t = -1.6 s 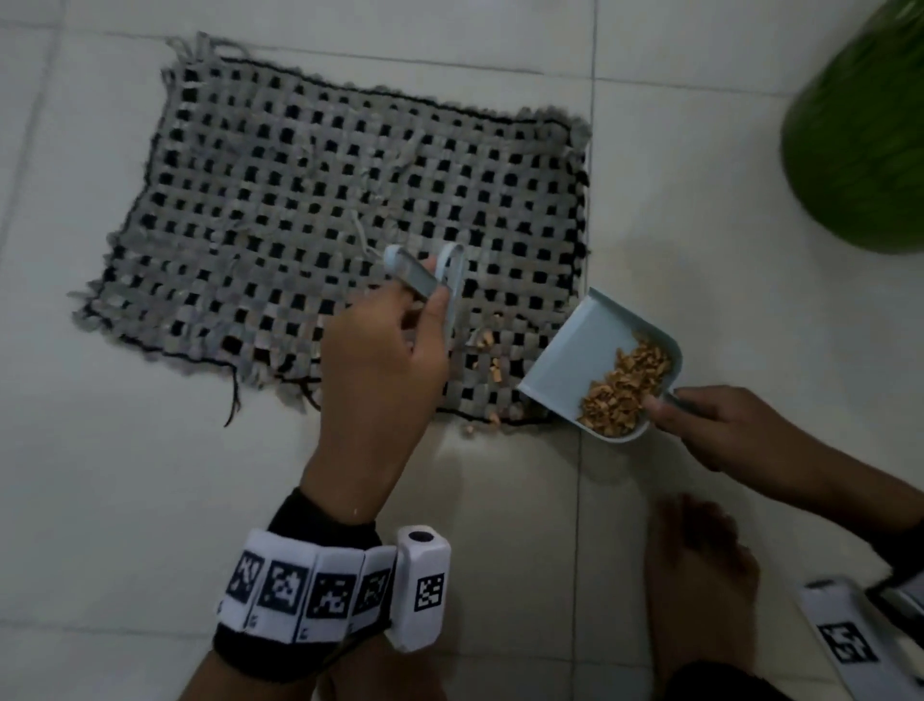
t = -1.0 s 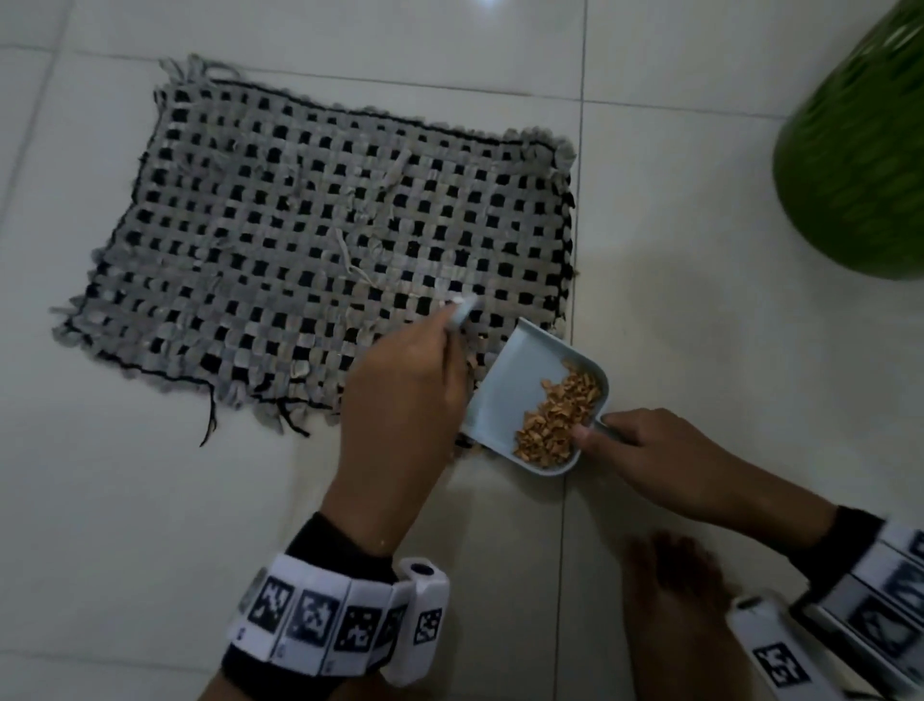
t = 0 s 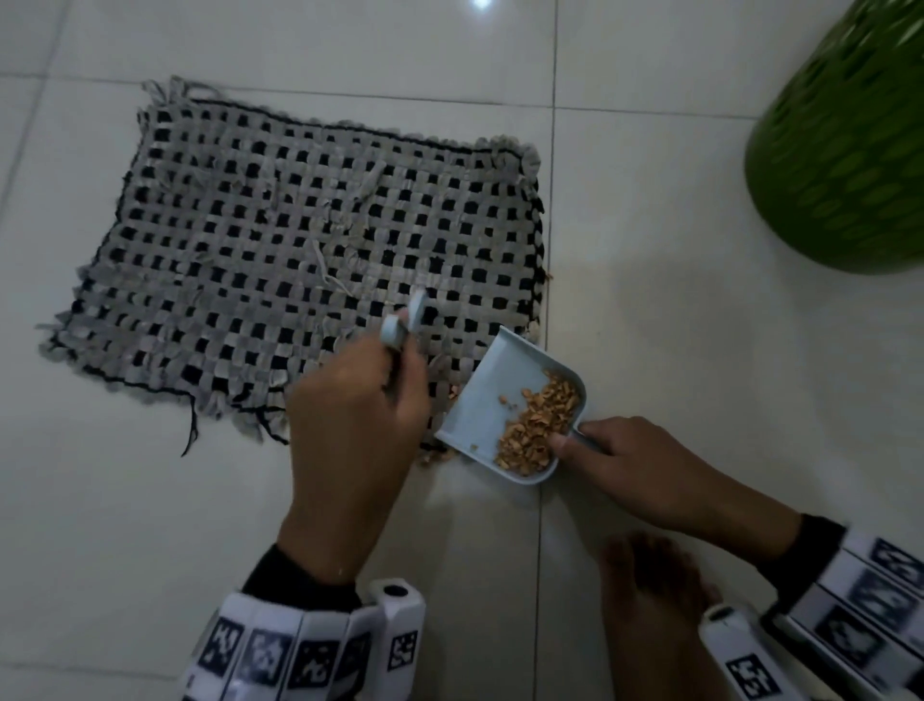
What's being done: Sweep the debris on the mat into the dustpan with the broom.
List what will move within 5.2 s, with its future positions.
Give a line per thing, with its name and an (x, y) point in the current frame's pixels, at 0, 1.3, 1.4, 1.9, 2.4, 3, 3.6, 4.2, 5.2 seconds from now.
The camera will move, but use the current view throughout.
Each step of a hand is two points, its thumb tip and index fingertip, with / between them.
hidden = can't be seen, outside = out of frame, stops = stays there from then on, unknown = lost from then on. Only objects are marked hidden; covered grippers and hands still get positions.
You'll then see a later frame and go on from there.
small light blue hand broom: (407, 321) (355, 263) (365, 270) (352, 285) (457, 363) (545, 442) (431, 398) (495, 410) (548, 422)
light blue dustpan: (513, 408) (433, 355) (436, 355) (436, 357) (432, 344) (506, 406) (523, 420) (535, 418) (539, 411)
pile of brown debris: (536, 428) (448, 374) (449, 374) (449, 379) (481, 355) (515, 398) (550, 442) (559, 440) (578, 422)
left hand: (409, 339)/(409, 364) (349, 265)/(348, 258) (360, 272)/(358, 272) (356, 286)/(358, 287) (448, 389)/(444, 350) (553, 490)/(544, 435) (437, 409)/(435, 373) (507, 436)/(501, 391) (557, 457)/(543, 411)
right hand: (552, 433)/(582, 474) (458, 375)/(492, 423) (457, 378)/(489, 423) (457, 384)/(490, 428) (459, 384)/(481, 429) (546, 466)/(571, 504) (555, 456)/(584, 499) (562, 448)/(589, 485) (572, 449)/(611, 491)

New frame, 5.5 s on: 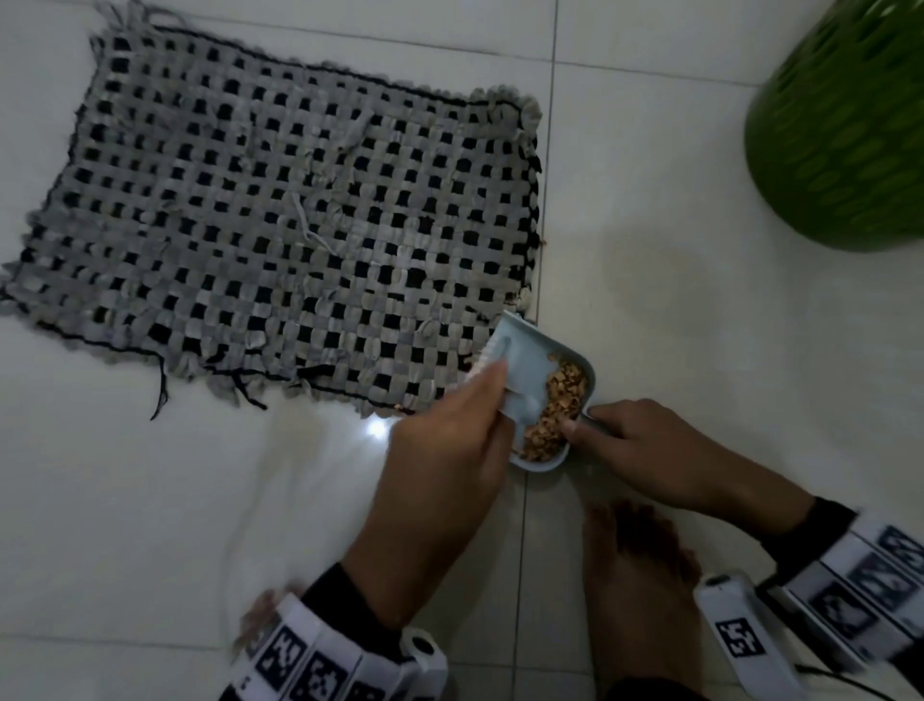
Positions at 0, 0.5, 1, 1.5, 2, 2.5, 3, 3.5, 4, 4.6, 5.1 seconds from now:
small light blue hand broom: (500, 373) (496, 342) (356, 433) (387, 397) (486, 437) (459, 418) (501, 441) (548, 437) (551, 433) (446, 459) (380, 490)
light blue dustpan: (534, 390) (557, 388) (521, 447) (510, 431) (528, 426) (533, 426) (554, 429) (564, 426) (564, 427) (583, 463) (560, 520)
pile of brown debris: (556, 411) (590, 408) (555, 450) (542, 437) (557, 430) (563, 431) (581, 436) (592, 426) (592, 423) (616, 465) (590, 521)
left hand: (514, 407)/(509, 362) (499, 350)/(506, 318) (352, 423)/(351, 398) (407, 427)/(413, 405) (503, 466)/(507, 453) (477, 447)/(484, 432) (532, 475)/(535, 462) (556, 484)/(565, 468) (561, 490)/(567, 470) (456, 483)/(467, 476) (400, 515)/(394, 519)
right hand: (562, 419)/(590, 459) (603, 417)/(631, 456) (569, 458)/(613, 486) (554, 443)/(592, 477) (565, 440)/(609, 477) (573, 442)/(609, 473) (598, 451)/(639, 484) (605, 448)/(655, 473) (605, 448)/(644, 481) (636, 475)/(691, 496) (607, 529)/(671, 553)

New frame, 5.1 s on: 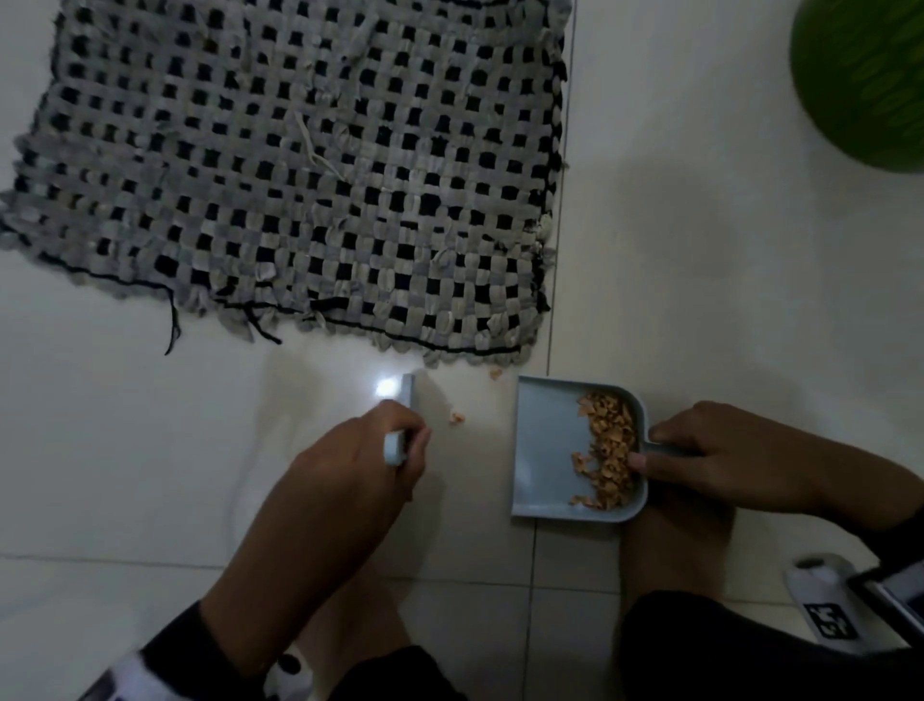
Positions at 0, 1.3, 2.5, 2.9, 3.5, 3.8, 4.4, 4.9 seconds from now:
small light blue hand broom: (401, 416) (491, 417) (597, 262) (636, 161) (680, 155) (639, 134) (666, 114) (759, 281)
light blue dustpan: (579, 449) (569, 447) (662, 325) (691, 283) (702, 291) (674, 284) (684, 291) (689, 263)
pile of brown debris: (609, 449) (598, 450) (689, 338) (706, 287) (705, 295) (694, 290) (708, 312) (714, 306)
left hand: (422, 439)/(416, 444) (496, 468)/(505, 461) (653, 279)/(608, 286) (672, 162)/(673, 203) (717, 160)/(717, 185) (672, 131)/(669, 170) (670, 125)/(648, 133) (717, 334)/(738, 294)
right hand: (626, 457)/(692, 478) (615, 459)/(677, 482) (709, 353)/(759, 398) (718, 291)/(761, 331) (717, 296)/(730, 338) (718, 294)/(713, 335) (723, 325)/(752, 374) (724, 315)/(728, 370)

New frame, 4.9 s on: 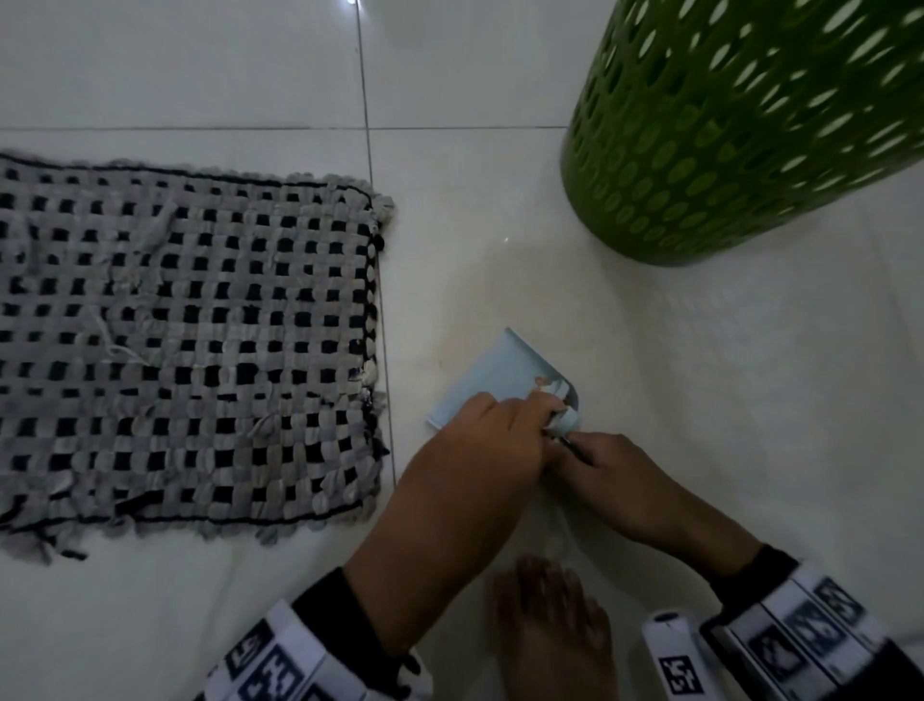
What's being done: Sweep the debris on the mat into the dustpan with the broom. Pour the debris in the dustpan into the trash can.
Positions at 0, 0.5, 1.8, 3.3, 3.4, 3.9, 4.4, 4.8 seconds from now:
small light blue hand broom: (557, 405) (509, 391) hidden hidden hidden hidden hidden hidden
light blue dustpan: (510, 384) (516, 391) outside outside outside hidden hidden hidden
pile of brown debris: (537, 424) (539, 420) outside hidden hidden hidden hidden hidden
left hand: (534, 460)/(541, 421) (527, 405)/(533, 387) outside outside unknown
right hand: (541, 437)/(571, 478) (541, 439)/(567, 486) outside outside outside unknown

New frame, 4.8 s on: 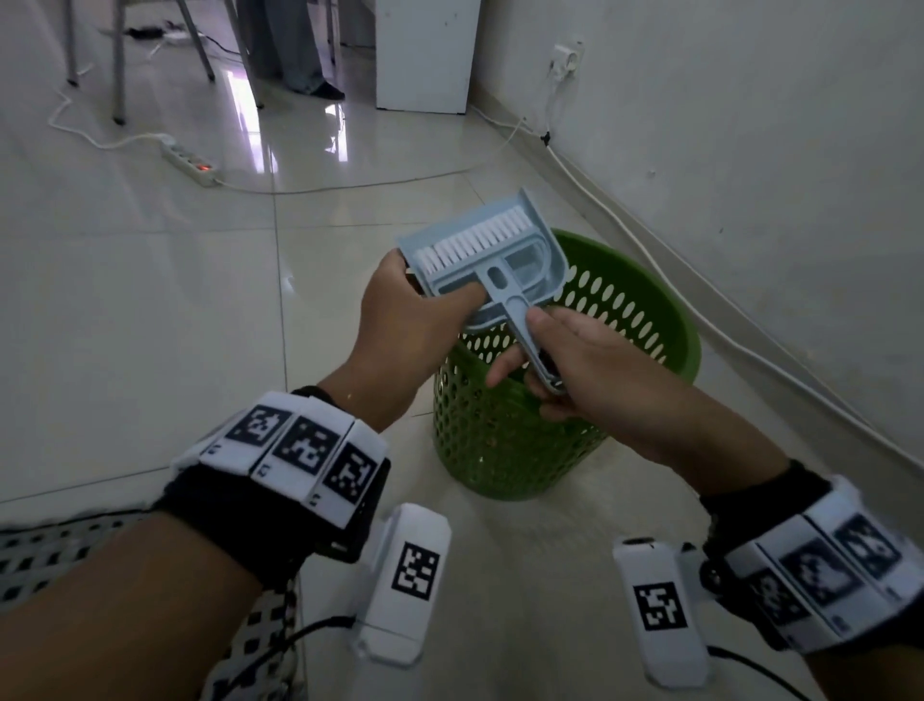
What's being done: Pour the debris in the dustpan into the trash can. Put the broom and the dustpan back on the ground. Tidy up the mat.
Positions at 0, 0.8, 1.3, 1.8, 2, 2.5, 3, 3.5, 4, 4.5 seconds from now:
small light blue hand broom: (492, 269) (363, 385) (516, 595) (598, 599) (603, 601) (577, 599) stops
light blue dustpan: (485, 260) (366, 368) (516, 572) (607, 593) (613, 596) (589, 593) stops
grey and black woven mat: (51, 564) (51, 564) (51, 564) (51, 564) (51, 564) (51, 564) outside outside outside outside
left hand: (491, 282)/(446, 244) (367, 382)/(349, 335) (481, 574)/(455, 495) (497, 668)/(517, 626) (498, 695)/(521, 658) (240, 599)/(268, 596) outside/(37, 694) outside outside (17, 656)/(14, 590)
right hand: (525, 308)/(492, 321) (382, 446)/(369, 452) (508, 663)/(495, 654) (564, 596)/(557, 602) (575, 592)/(560, 602) (381, 611)/(385, 587) outside/(141, 688) outside/(77, 659) outside/(105, 623) (108, 643)/(123, 581)

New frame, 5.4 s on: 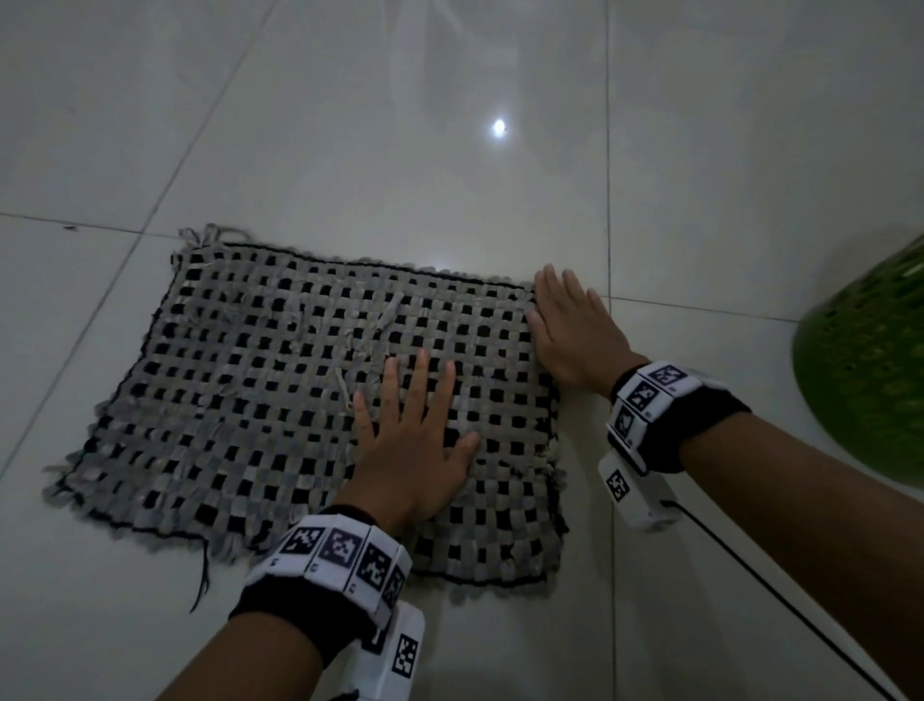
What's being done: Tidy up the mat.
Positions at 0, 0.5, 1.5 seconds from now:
grey and black woven mat: (338, 395) (339, 410) (293, 346)
left hand: (478, 431)/(449, 364) (466, 423)/(446, 361) outside
right hand: (533, 312)/(542, 272) (484, 418)/(503, 342) outside/(721, 663)

